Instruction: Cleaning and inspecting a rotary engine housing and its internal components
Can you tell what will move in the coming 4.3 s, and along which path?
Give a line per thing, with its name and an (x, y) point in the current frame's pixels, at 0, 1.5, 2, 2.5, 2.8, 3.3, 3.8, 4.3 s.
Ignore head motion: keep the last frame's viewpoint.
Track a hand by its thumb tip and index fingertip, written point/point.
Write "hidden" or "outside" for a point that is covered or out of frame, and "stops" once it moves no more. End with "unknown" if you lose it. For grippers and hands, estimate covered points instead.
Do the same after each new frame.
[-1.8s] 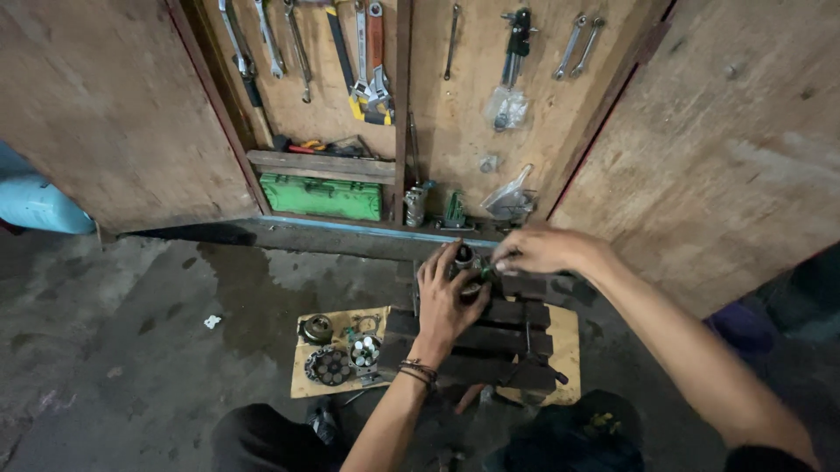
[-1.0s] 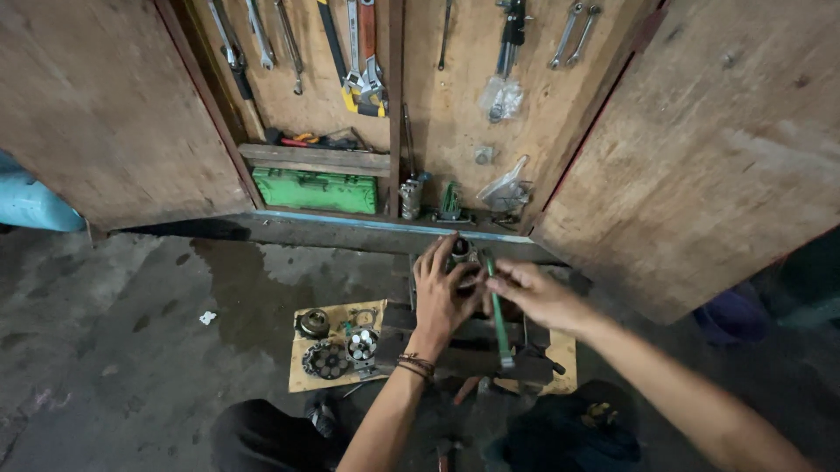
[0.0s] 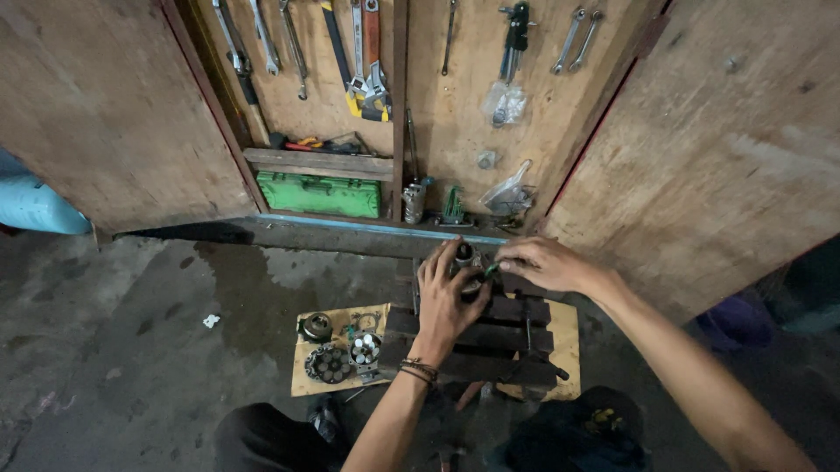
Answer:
green socket wrench: (496, 267) (492, 257) (489, 269) (452, 317) (503, 322) (499, 271) stops
right hand: (503, 262)/(488, 253) (492, 263)/(480, 262) (495, 264)/(490, 261) (471, 282)/(459, 291) (481, 288)/(478, 281) (508, 270)/(499, 267) (513, 266)/(495, 259) (501, 264)/(488, 260)

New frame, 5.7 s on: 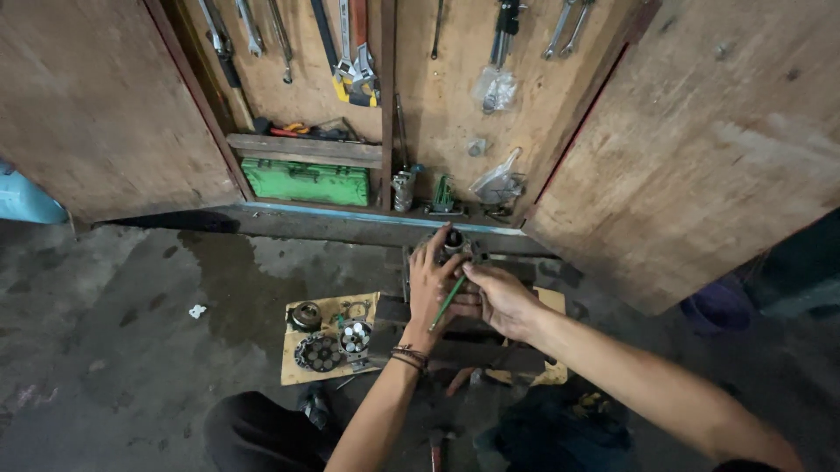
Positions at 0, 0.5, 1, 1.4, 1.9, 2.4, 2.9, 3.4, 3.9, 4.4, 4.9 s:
green socket wrench: (448, 300) (493, 261) (486, 257) (485, 257) (482, 252) (481, 258) (440, 301) (493, 257) (488, 258) (483, 258) (481, 253)
right hand: (465, 265)/(453, 274) (509, 256)/(497, 263) (498, 253)/(480, 245) (493, 252)/(477, 251) (490, 250)/(480, 250) (492, 256)/(489, 260) (458, 264)/(451, 271) (504, 258)/(500, 243) (496, 252)/(486, 246) (489, 257)/(483, 255) (483, 252)/(475, 251)

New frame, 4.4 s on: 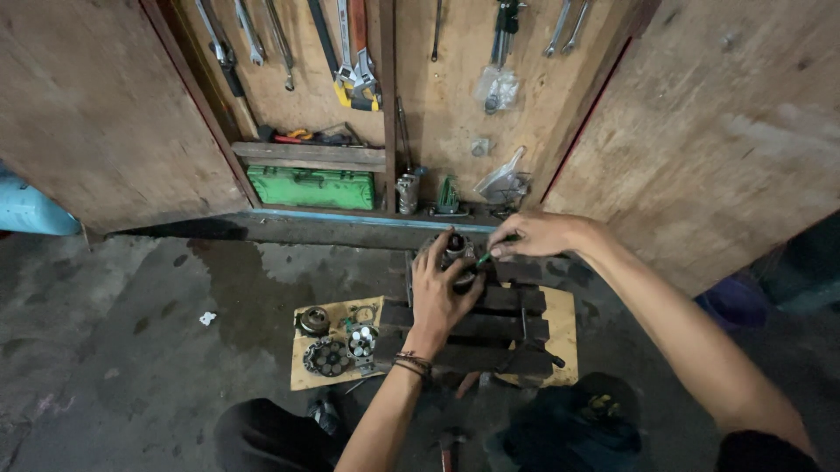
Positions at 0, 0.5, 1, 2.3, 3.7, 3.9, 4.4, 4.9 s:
green socket wrench: (487, 257) (485, 252) (498, 311) (492, 260) (488, 270) (493, 276) (508, 289) (523, 304)
left hand: (481, 272)/(474, 261) (484, 275)/(475, 261) (479, 277)/(474, 262) (479, 287)/(446, 234) (473, 301)/(455, 240) (478, 305)/(454, 239) (479, 306)/(456, 242) (480, 301)/(452, 236)
right hand: (493, 255)/(487, 254) (486, 251)/(479, 250) (478, 274)/(475, 287) (505, 257)/(487, 244) (496, 269)/(492, 260) (495, 274)/(518, 294) (485, 278)/(505, 300) (494, 280)/(493, 292)

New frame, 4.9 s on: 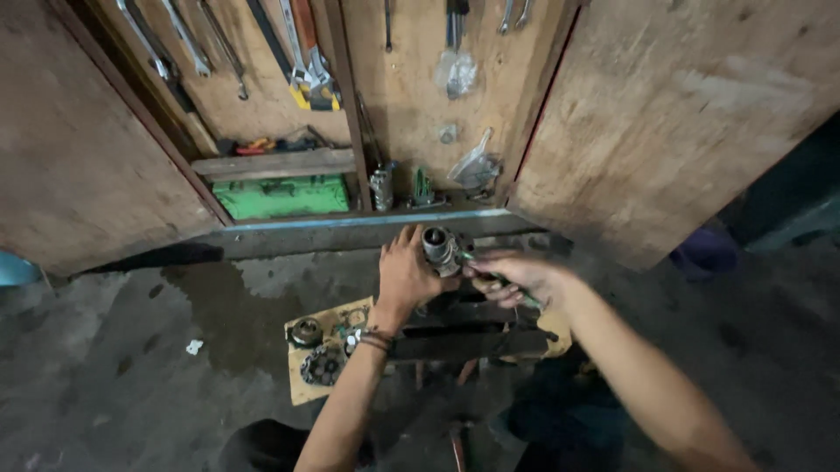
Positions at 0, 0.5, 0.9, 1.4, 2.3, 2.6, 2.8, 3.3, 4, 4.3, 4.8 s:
green socket wrench: (505, 283) (500, 298) (491, 314) (491, 318) (551, 320) (505, 295) (485, 276) (462, 273) (478, 296) (488, 306) (488, 306)
dark teal rag: (564, 404) (564, 404) (564, 404) (564, 404) (564, 404) (564, 404) (564, 404) (564, 404) (564, 404) (609, 430) (554, 427)
left hand: (464, 286)/(427, 226) (462, 290)/(435, 233) (461, 292)/(436, 237) (457, 287)/(436, 236) (392, 248)/(390, 224) (368, 311)/(373, 320) (374, 331)/(387, 342) (459, 406)/(461, 401) (450, 401)/(453, 391) (503, 424)/(495, 416) (496, 413)/(481, 392)
right hand: (473, 264)/(474, 275) (470, 261)/(485, 274) (461, 277)/(482, 286) (463, 267)/(484, 285) (546, 282)/(538, 302) (502, 301)/(500, 302) (481, 285)/(486, 282) (464, 288)/(475, 282) (486, 303)/(486, 291) (561, 434)/(567, 411) (533, 443)/(534, 381)

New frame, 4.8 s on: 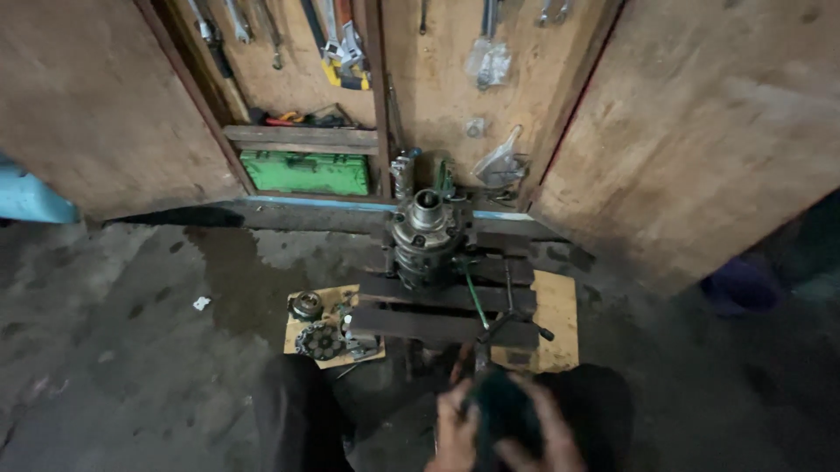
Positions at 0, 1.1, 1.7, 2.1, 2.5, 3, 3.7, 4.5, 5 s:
metal compressor housing: (428, 236) (427, 218) stops
dark teal rag: (505, 413) (399, 288) (417, 258) (437, 251) (404, 274) (372, 292) (382, 251) (382, 275) (336, 223)
left hand: (476, 410)/(464, 386) (392, 242)/(415, 188) (397, 207)/(410, 189) (386, 204)/(406, 191) (391, 207)/(407, 189) (354, 286)/(330, 271) (374, 227)/(368, 230) (374, 272)/(353, 258) (286, 210)/(304, 201)
right hand: (499, 439)/(512, 378) (411, 302)/(421, 279) (433, 267)/(451, 248) (450, 262)/(487, 245) (404, 304)/(416, 281) (412, 299)/(409, 260) (401, 242)/(433, 199) (407, 242)/(435, 199) (414, 270)/(435, 196)

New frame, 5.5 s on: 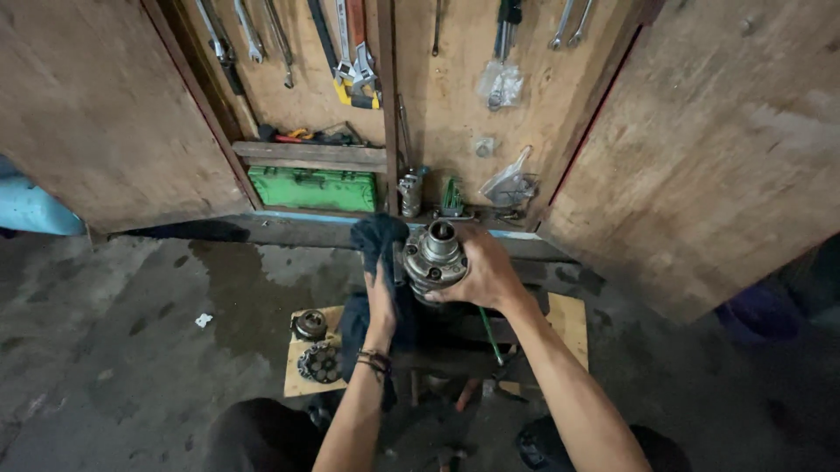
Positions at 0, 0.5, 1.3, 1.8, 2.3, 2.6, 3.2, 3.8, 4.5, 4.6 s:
metal compressor housing: (437, 258) (438, 259) (434, 257) (440, 257) (437, 263) (441, 264) (456, 252) (483, 233) (653, 256) (685, 276)
dark teal rag: (385, 282) (386, 314) (402, 331) (408, 330) (433, 346) stops
left hand: (380, 249)/(364, 247) (415, 322)/(368, 301) (428, 344)/(394, 306) (418, 330)/(378, 282) (396, 268)/(389, 238) (422, 277)/(393, 245) (429, 278)/(404, 235) (458, 243)/(433, 207) (620, 250)/(582, 198) (658, 268)/(619, 215)
right hand: (429, 300)/(441, 233) (431, 303)/(444, 235) (433, 296)/(442, 222) (444, 297)/(461, 221) (463, 284)/(484, 244) (472, 265)/(481, 251) (498, 245)/(500, 235) (535, 213)/(547, 197) (741, 249)/(708, 229) (771, 267)/(737, 250)

